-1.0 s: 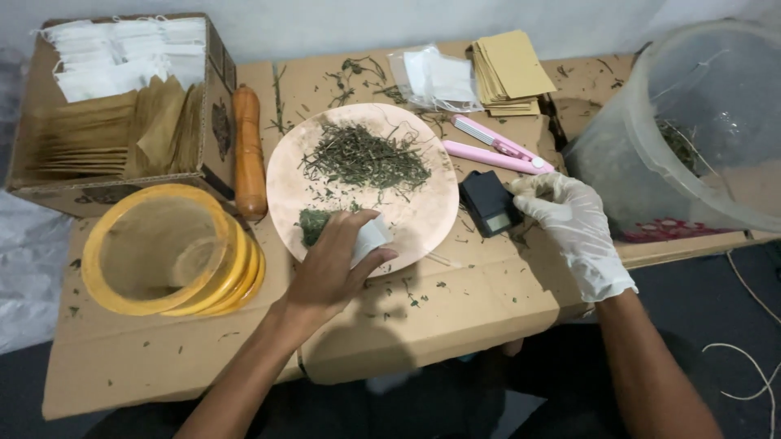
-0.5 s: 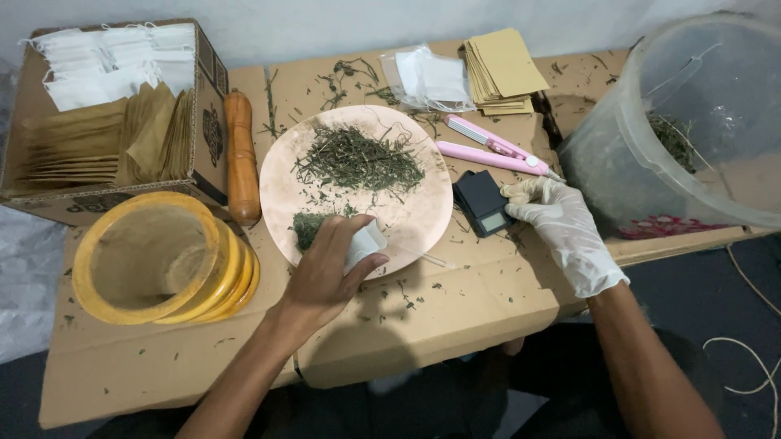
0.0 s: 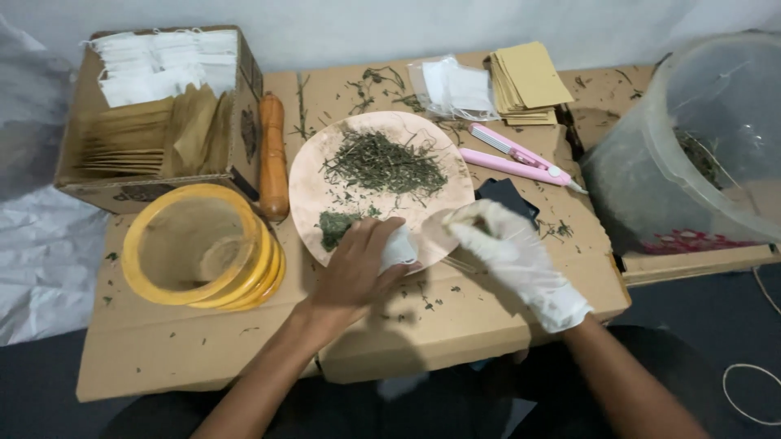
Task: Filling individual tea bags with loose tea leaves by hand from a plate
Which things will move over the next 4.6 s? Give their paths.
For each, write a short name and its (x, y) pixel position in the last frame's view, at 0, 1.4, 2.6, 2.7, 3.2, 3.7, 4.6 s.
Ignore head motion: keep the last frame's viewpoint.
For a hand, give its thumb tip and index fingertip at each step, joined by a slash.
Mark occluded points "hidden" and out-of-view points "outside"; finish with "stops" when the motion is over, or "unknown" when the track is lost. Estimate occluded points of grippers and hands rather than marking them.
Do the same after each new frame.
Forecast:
white tea bag: (398, 249) (409, 229) (407, 215) (406, 215) (405, 213) (404, 222) (458, 211)
left hand: (412, 272)/(399, 223) (395, 243)/(392, 236) (394, 235)/(390, 236) (395, 235)/(391, 235) (399, 241)/(392, 241) (403, 240)/(400, 237) (406, 253)/(408, 235)
right hand: (448, 229)/(448, 218) (419, 238)/(432, 215) (395, 252)/(402, 241) (404, 244)/(406, 238) (405, 241)/(411, 240) (395, 236)/(402, 235) (473, 189)/(478, 179)

